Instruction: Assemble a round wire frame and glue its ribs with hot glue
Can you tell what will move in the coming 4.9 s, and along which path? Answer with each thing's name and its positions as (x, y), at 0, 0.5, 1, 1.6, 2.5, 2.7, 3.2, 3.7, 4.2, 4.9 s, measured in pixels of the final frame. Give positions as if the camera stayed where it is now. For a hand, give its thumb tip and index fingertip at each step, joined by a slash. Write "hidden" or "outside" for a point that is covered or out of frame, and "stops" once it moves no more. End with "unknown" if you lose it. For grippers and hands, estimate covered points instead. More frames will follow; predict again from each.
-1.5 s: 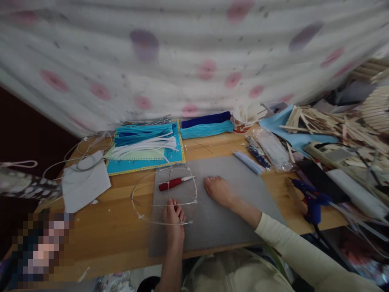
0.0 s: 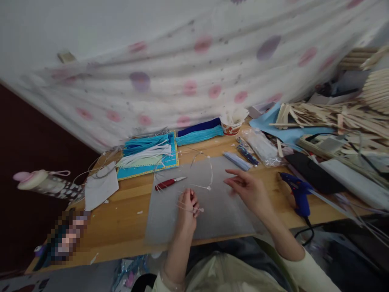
round white wire frame with ribs: (185, 183) (204, 198) (208, 199) (214, 198) (223, 203) (232, 203) (214, 220) (212, 229) (205, 236) (199, 225)
left hand: (192, 183)/(192, 196) (215, 194)/(213, 210) (217, 197)/(216, 214) (224, 205)/(226, 219) (232, 216)/(233, 233) (202, 212)/(201, 214) (189, 210)/(196, 216) (168, 212)/(174, 219) (178, 217)/(187, 223) (181, 216)/(188, 222)
right hand: (226, 179)/(223, 175) (224, 207)/(216, 196) (227, 214)/(222, 210) (237, 202)/(232, 205) (234, 197)/(229, 198) (221, 198)/(217, 200) (229, 205)/(221, 205) (282, 198)/(271, 196) (184, 227)/(182, 227) (210, 198)/(220, 206)

